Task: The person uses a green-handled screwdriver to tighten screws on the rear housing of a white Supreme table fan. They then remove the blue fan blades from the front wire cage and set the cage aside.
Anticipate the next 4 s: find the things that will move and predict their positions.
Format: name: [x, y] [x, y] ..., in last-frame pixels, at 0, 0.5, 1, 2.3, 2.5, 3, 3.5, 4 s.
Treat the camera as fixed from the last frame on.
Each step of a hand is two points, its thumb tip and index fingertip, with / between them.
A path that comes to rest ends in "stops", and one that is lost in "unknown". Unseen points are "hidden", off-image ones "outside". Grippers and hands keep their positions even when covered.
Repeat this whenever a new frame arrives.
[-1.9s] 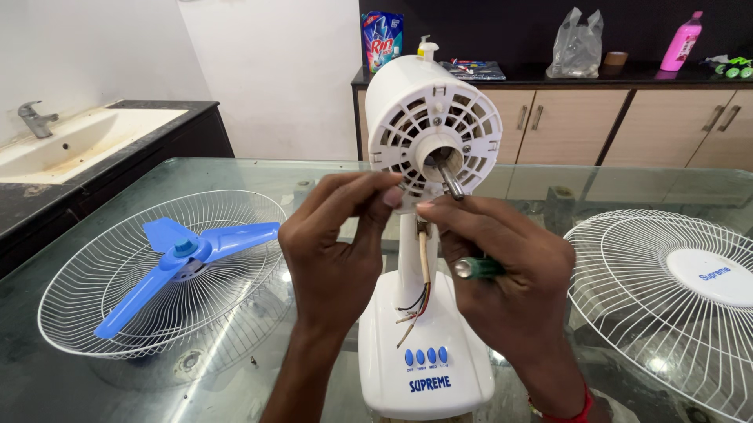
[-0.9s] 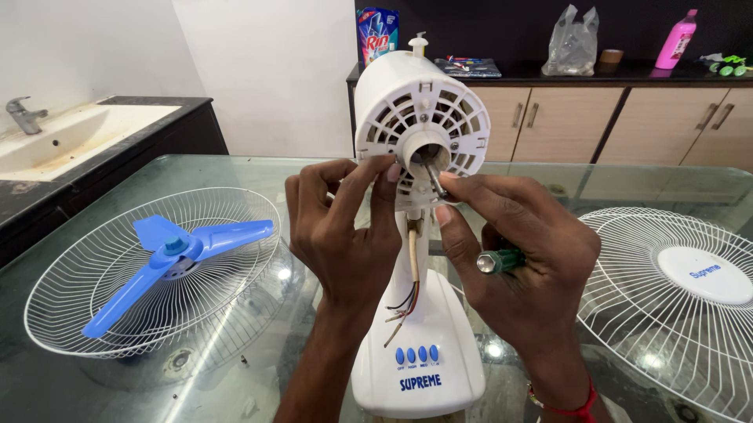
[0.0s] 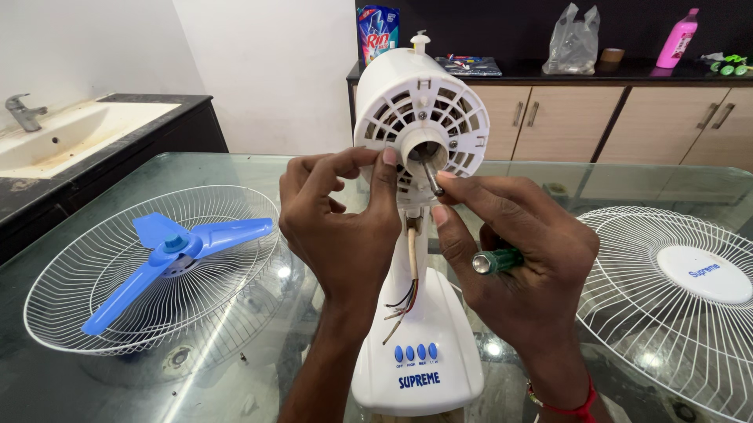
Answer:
green-handled screwdriver: [495, 261] [583, 242] [554, 173] [425, 216] [427, 212] [420, 210] [416, 213] [410, 206]
left hand: [391, 155]/[376, 160] [385, 160]/[358, 155] [370, 175]/[338, 149] [390, 183]/[349, 118] [392, 180]/[351, 120] [391, 178]/[353, 119] [395, 179]/[353, 120] [397, 184]/[351, 123]
right hand: [438, 213]/[448, 174] [538, 219]/[530, 252] [511, 182]/[518, 180] [417, 241]/[434, 219] [422, 227]/[440, 214] [419, 226]/[429, 204] [417, 231]/[423, 213] [411, 243]/[419, 220]

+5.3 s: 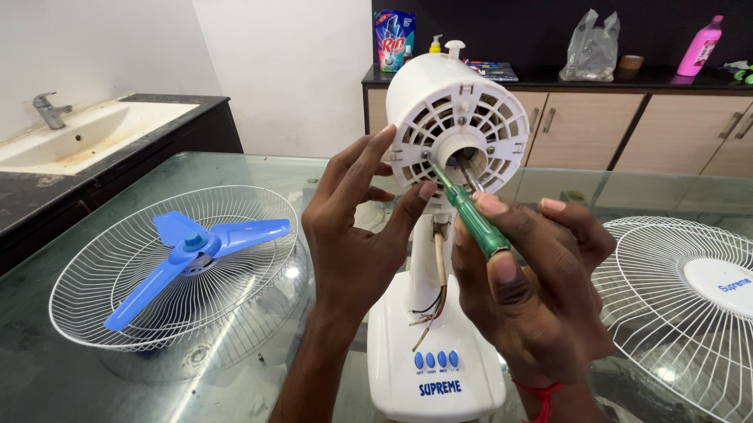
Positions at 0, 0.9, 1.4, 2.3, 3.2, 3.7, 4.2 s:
green-handled screwdriver: [466, 211] [455, 220] [463, 214] [448, 220] [454, 215] [470, 209] [455, 213]
left hand: [433, 192]/[391, 127] [437, 190]/[394, 125] [437, 190]/[394, 123] [398, 191]/[392, 130] stops
right hand: [456, 236]/[496, 232] [439, 255]/[450, 250] [447, 247]/[480, 251] [439, 280]/[453, 275] [444, 276]/[461, 266] [461, 248]/[500, 246] [435, 258]/[464, 256]

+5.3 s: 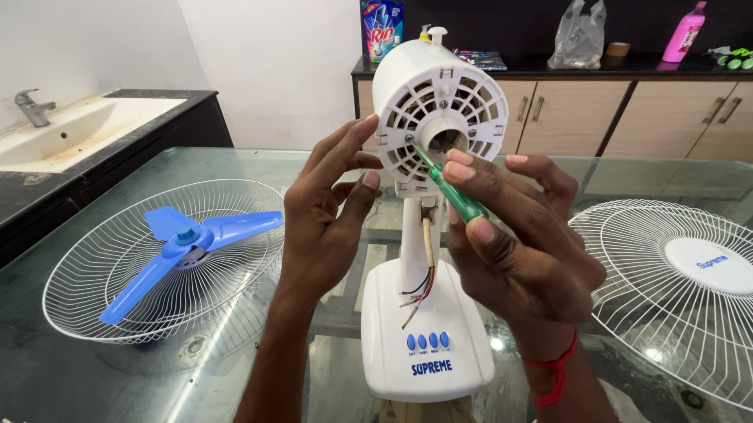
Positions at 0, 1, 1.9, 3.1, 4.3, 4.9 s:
green-handled screwdriver: [448, 188] [453, 191] [442, 190] [451, 194] [459, 198] [460, 204]
left hand: [379, 179]/[375, 118] [383, 177]/[375, 120] [398, 168]/[374, 131] [411, 183]/[388, 163] stops
right hand: [440, 217]/[470, 215] [443, 224]/[479, 219] [435, 238]/[466, 220] [435, 231]/[478, 222] [444, 229]/[469, 217] [440, 228]/[477, 220]

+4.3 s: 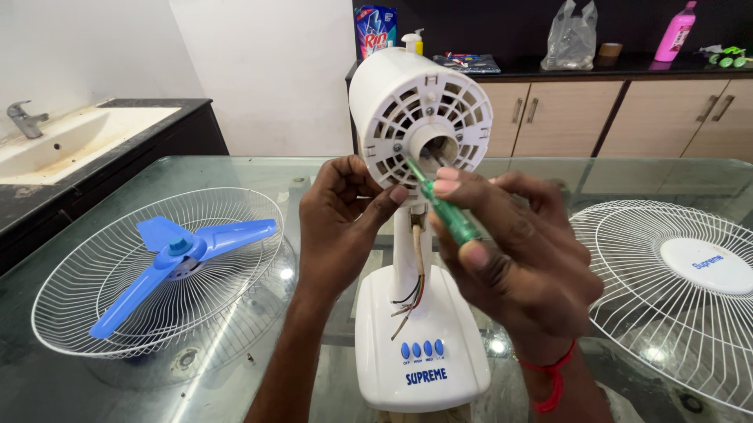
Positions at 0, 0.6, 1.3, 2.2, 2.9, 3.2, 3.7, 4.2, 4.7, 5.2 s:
green-handled screwdriver: [442, 207] [443, 213] [437, 213] [443, 205] [365, 268] [344, 284] [314, 328] [318, 329] [317, 328] [320, 316]
left hand: [400, 191]/[379, 174] [401, 190]/[376, 176] [393, 186]/[378, 176] [393, 185]/[376, 176] [341, 209]/[327, 201] [300, 249]/[285, 242] [250, 331]/[236, 323] [251, 354]/[248, 347] [267, 333]/[267, 321] [313, 278]/[316, 259]
right hand: [430, 237]/[451, 226] [426, 236]/[456, 230] [424, 229]/[447, 239] [436, 222]/[461, 221] [387, 280]/[348, 261] [352, 302]/[329, 280] [325, 342]/[310, 324] [323, 341]/[306, 323] [327, 342]/[312, 322] [316, 324]/[310, 306]

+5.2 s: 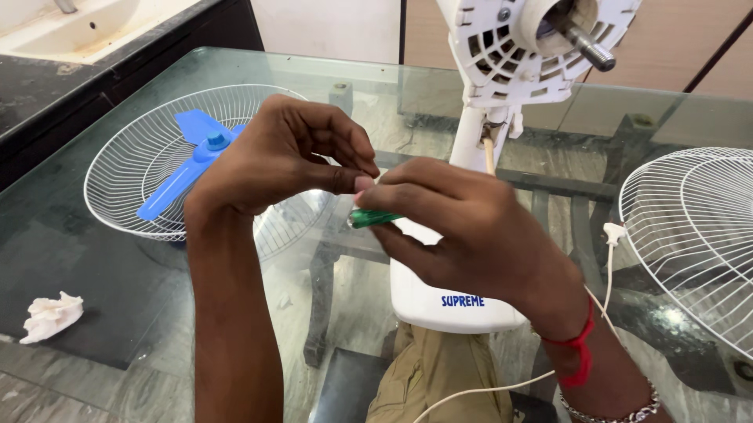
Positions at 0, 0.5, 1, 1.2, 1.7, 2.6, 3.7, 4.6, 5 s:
green-handled screwdriver: [372, 217] [530, 217] [597, 190] [625, 162] [596, 117] [588, 105] [635, 60] [600, 153] [596, 156]
small metal screw: hidden [458, 155] [535, 125] [567, 103] [544, 54] hidden hidden hidden hidden
left hand: [362, 179]/[367, 159] [439, 152]/[445, 112] [490, 122]/[476, 98] [487, 79]/[459, 55] [510, 88]/outside [506, 83]/[468, 1] [505, 80]/outside [509, 74]/[461, 22] [512, 77]/[462, 13]
right hand: [366, 226]/[362, 203] [459, 176]/[470, 132] [520, 153]/[535, 122] [544, 121]/[569, 95] [532, 76]/[557, 57] [525, 71]/[547, 56] [600, 82]/[637, 39] [572, 148]/[629, 156] [564, 147]/[620, 158]

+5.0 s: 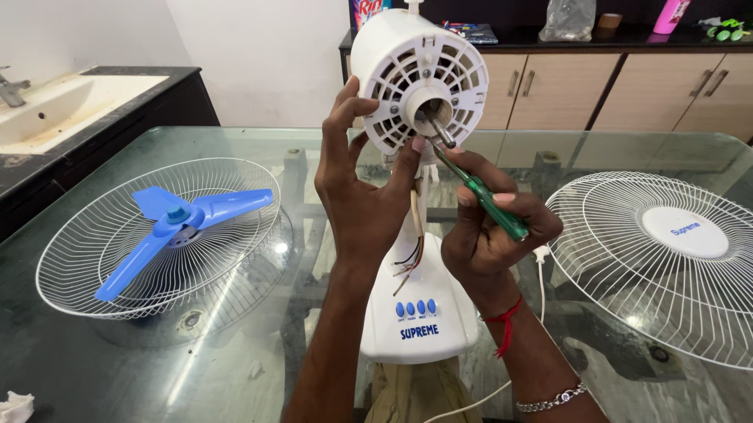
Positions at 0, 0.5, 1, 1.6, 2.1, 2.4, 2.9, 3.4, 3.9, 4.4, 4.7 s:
green-handled screwdriver: [482, 196] [478, 198] [475, 200] [470, 200] [462, 195] [459, 190] [473, 179] [461, 184] [461, 182] [454, 186] [463, 182]
right hand: [460, 192]/[497, 196] [454, 190]/[488, 198] [455, 187]/[482, 194] [445, 185]/[475, 190] [434, 186]/[476, 184] [434, 192]/[488, 192] [445, 174]/[514, 189] [436, 187]/[481, 183] [447, 190]/[495, 189] [442, 198]/[467, 208] [447, 195]/[489, 193]

